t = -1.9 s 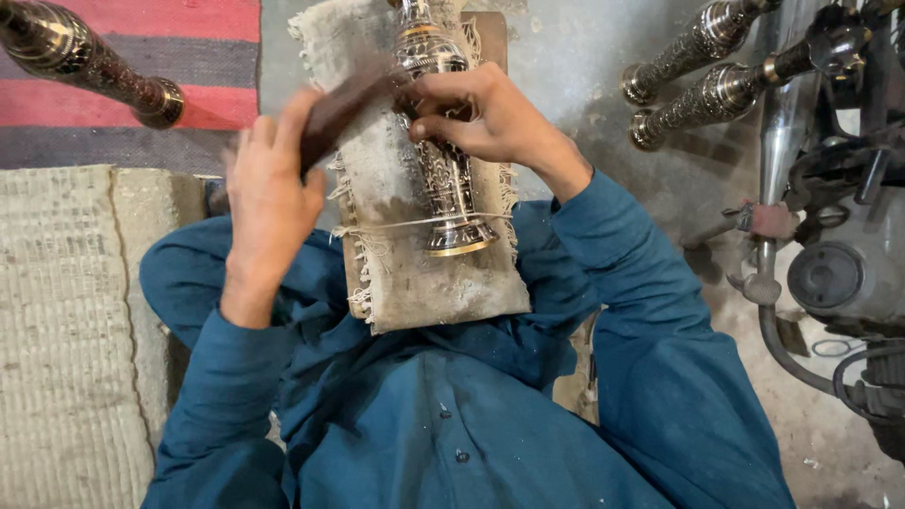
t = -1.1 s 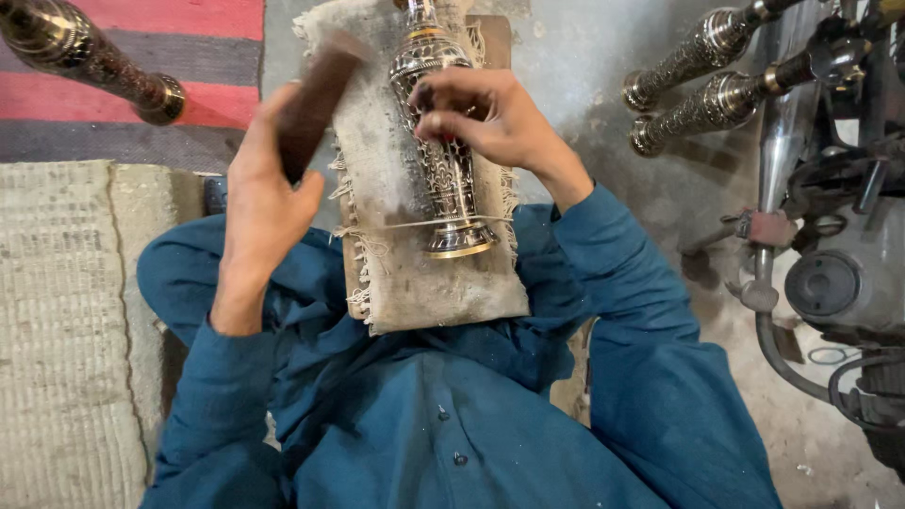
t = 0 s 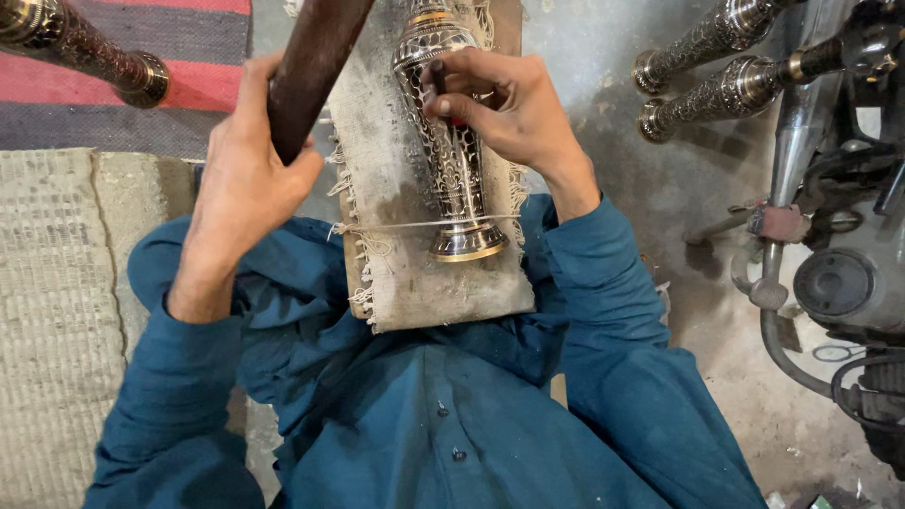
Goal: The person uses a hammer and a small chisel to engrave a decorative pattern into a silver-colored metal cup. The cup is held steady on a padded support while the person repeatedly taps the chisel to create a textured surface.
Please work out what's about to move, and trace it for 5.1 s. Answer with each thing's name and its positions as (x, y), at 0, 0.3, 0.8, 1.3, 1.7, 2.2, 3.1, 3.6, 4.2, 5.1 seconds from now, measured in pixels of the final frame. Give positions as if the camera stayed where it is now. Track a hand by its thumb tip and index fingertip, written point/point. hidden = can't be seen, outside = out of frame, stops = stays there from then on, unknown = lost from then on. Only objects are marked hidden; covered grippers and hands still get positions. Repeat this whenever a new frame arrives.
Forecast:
dark wooden mallet bar: (304, 78) (308, 61) (301, 72) (309, 74) (321, 79) (318, 59) (320, 47) (297, 52) (277, 78) (298, 42)
small metal chisel: (438, 81) (439, 81) (448, 69) (439, 78) (441, 83) (442, 73) (442, 72) (443, 74) (468, 63) (448, 70)
left hand: (310, 141)/(282, 62) (308, 116)/(285, 12) (281, 123)/(281, 41) (302, 130)/(288, 48) (289, 127)/(307, 41) (302, 111)/(299, 30) (298, 98)/(302, 16) (310, 96)/outside (330, 130)/(287, 51) (268, 58)/outside
right hand: (444, 103)/(433, 69) (438, 106)/(435, 71) (446, 94)/(438, 56) (436, 100)/(434, 62) (437, 103)/(435, 61) (445, 96)/(438, 56) (446, 94)/(439, 52) (443, 97)/(434, 68) (461, 79)/(456, 39) (449, 89)/(448, 55)

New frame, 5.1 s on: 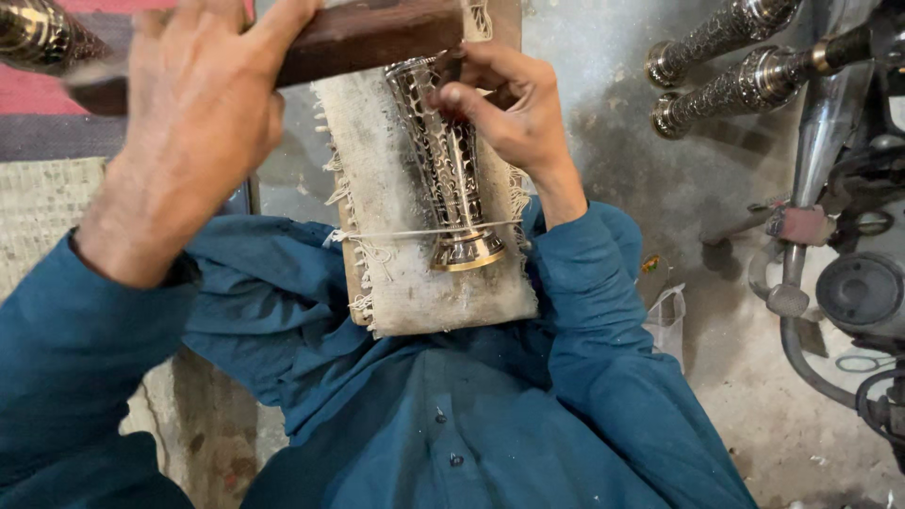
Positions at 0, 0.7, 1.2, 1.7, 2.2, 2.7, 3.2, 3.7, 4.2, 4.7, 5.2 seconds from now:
dark wooden mallet bar: (294, 49) (291, 48) (286, 38) (291, 31) (310, 30) (297, 28) (279, 63) (302, 245) (318, 232) (316, 236) (314, 135)
small metal chisel: (450, 71) (450, 72) (449, 71) (453, 69) (453, 66) (451, 69) (498, 64) (538, 109) (537, 121) (474, 78) (472, 77)
left hand: (266, 66)/(293, 1) (296, 95)/(275, 6) (259, 72)/(278, 9) (279, 68)/outside (285, 75)/(291, 8) (259, 50)/outside (280, 129)/(259, 44) (415, 237)/(414, 189) (508, 266)/(525, 254) (394, 223)/(379, 187) (332, 204)/(316, 147)
right hand: (451, 90)/(450, 55) (445, 92)/(445, 61) (446, 90)/(444, 58) (449, 88)/(445, 52) (450, 89)/(446, 55) (446, 88)/(441, 62) (500, 53)/(493, 28) (536, 107)/(545, 85) (535, 116)/(541, 93) (463, 93)/(465, 60) (463, 94)/(465, 61)

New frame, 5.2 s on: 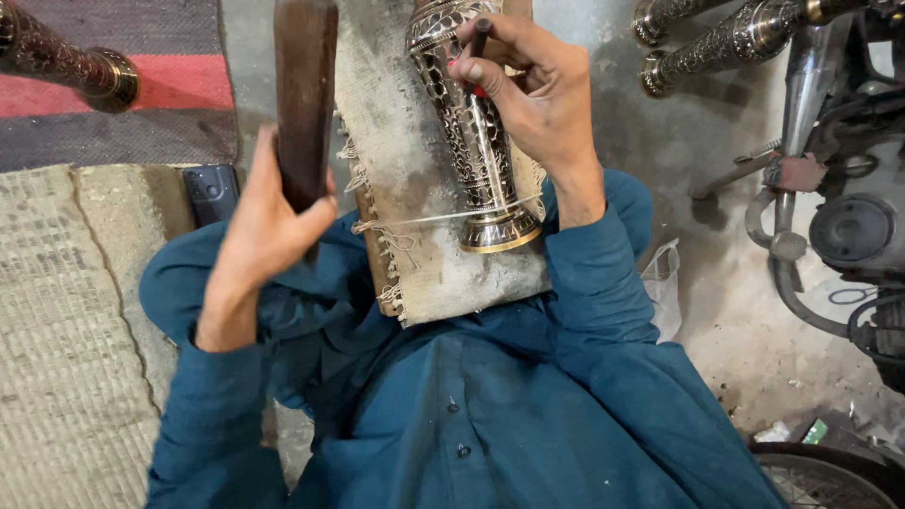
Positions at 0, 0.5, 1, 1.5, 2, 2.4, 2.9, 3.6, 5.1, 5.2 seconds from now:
dark wooden mallet bar: (304, 120) (311, 22) (295, 38) (315, 36) (312, 34) (311, 26) (314, 22) (301, 32) (349, 46) (349, 48)
small metal chisel: (477, 47) (475, 48) (478, 39) (476, 42) (476, 41) (477, 39) (474, 41) (476, 36) (492, 68) (490, 66)
left hand: (332, 193)/(309, 133) (298, 44)/outside (282, 89)/(266, 7) (273, 69)/(290, 14) (274, 75)/(287, 16) (283, 69)/(286, 6) (270, 52)/outside (262, 48)/outside (303, 89)/(317, 38) (299, 87)/(312, 39)
right hand: (467, 65)/(468, 29) (466, 65)/(470, 27) (472, 57)/(475, 18) (466, 57)/(470, 22) (467, 57)/(471, 13) (469, 56)/(470, 16) (466, 57)/(468, 12) (472, 53)/(471, 17) (479, 77)/(489, 49) (477, 76)/(485, 47)

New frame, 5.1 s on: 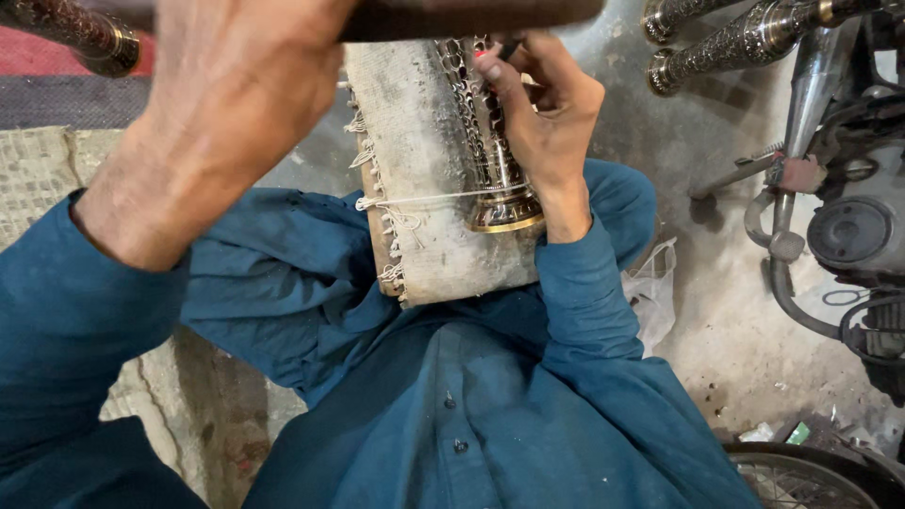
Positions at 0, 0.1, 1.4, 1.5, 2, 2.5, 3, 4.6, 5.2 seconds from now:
dark wooden mallet bar: (365, 17) (364, 19) (373, 16) (381, 19) (375, 11) (354, 5) (371, 3) (341, 71) (341, 56)
left hand: (315, 59)/(334, 5) (311, 57)/(328, 6) (317, 48)/(329, 21) (315, 46)/(330, 21) (309, 42)/(335, 21) (319, 20)/(332, 0) (295, 17)/outside (302, 106)/(329, 19) (356, 84)/(327, 10)
right hand: (491, 60)/(502, 32) (489, 60)/(499, 29) (497, 54)/(517, 18) (497, 55)/(517, 15) (492, 56)/(508, 19) (490, 56)/(506, 18) (492, 54)/(508, 15) (495, 55)/(496, 20) (490, 54)/(504, 27)

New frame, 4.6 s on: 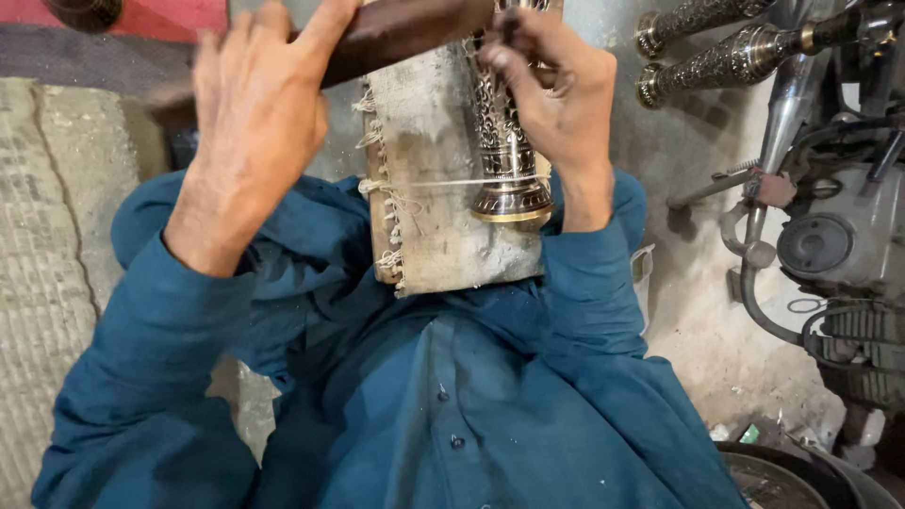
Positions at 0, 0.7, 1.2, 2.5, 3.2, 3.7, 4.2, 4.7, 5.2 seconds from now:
dark wooden mallet bar: (346, 49) (352, 32) (366, 24) (363, 12) (361, 48) (304, 39) (357, 50) (364, 33) (355, 32)
small metal chisel: (505, 37) (512, 42) (512, 43) (509, 41) (502, 50) (483, 46) (517, 44) (509, 43) (505, 47)
left hand: (301, 82)/outside (364, 63)/outside (314, 42)/outside (303, 22)/outside (348, 106)/(341, 9) (314, 86)/(308, 4) (340, 112)/(326, 23) (331, 71)/outside (311, 51)/outside
right hand: (502, 49)/(507, 15) (498, 48)/(515, 22) (501, 43)/(514, 16) (503, 47)/(513, 17) (493, 61)/(499, 27) (487, 66)/(487, 30) (507, 56)/(513, 22) stops

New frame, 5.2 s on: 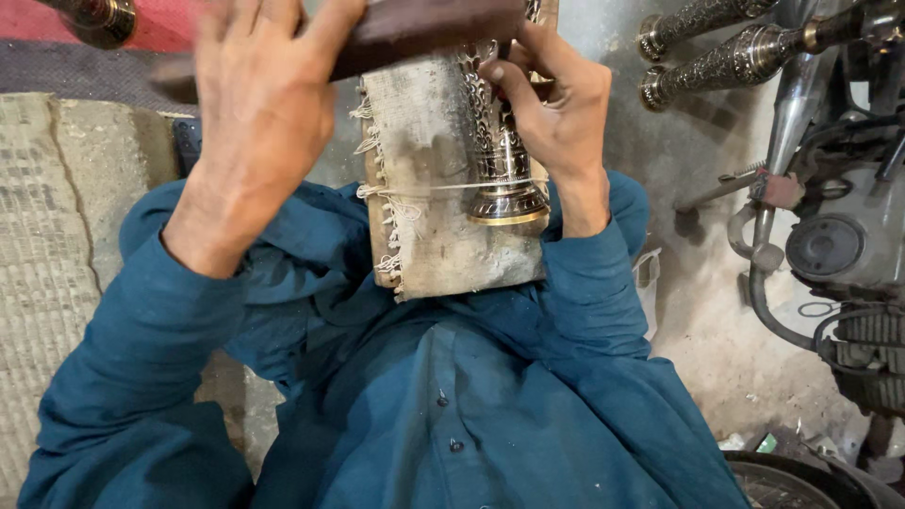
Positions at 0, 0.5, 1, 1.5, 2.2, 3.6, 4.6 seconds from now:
dark wooden mallet bar: (353, 42) (356, 34) (346, 28) (357, 32) (328, 39) (359, 85) (348, 62)
small metal chisel: (503, 54) (503, 49) (499, 51) (495, 51) (529, 48) (454, 72) (483, 59)
left hand: (312, 62)/outside (318, 73)/outside (326, 66)/outside (304, 70)/outside (321, 90)/outside (329, 137)/(334, 49) (323, 107)/(323, 34)
right hand: (500, 60)/(505, 28) (493, 61)/(503, 23) (490, 62)/(494, 27) (488, 61)/(492, 24) (519, 53)/(515, 22) (460, 101)/(463, 74) (476, 75)/(483, 40)

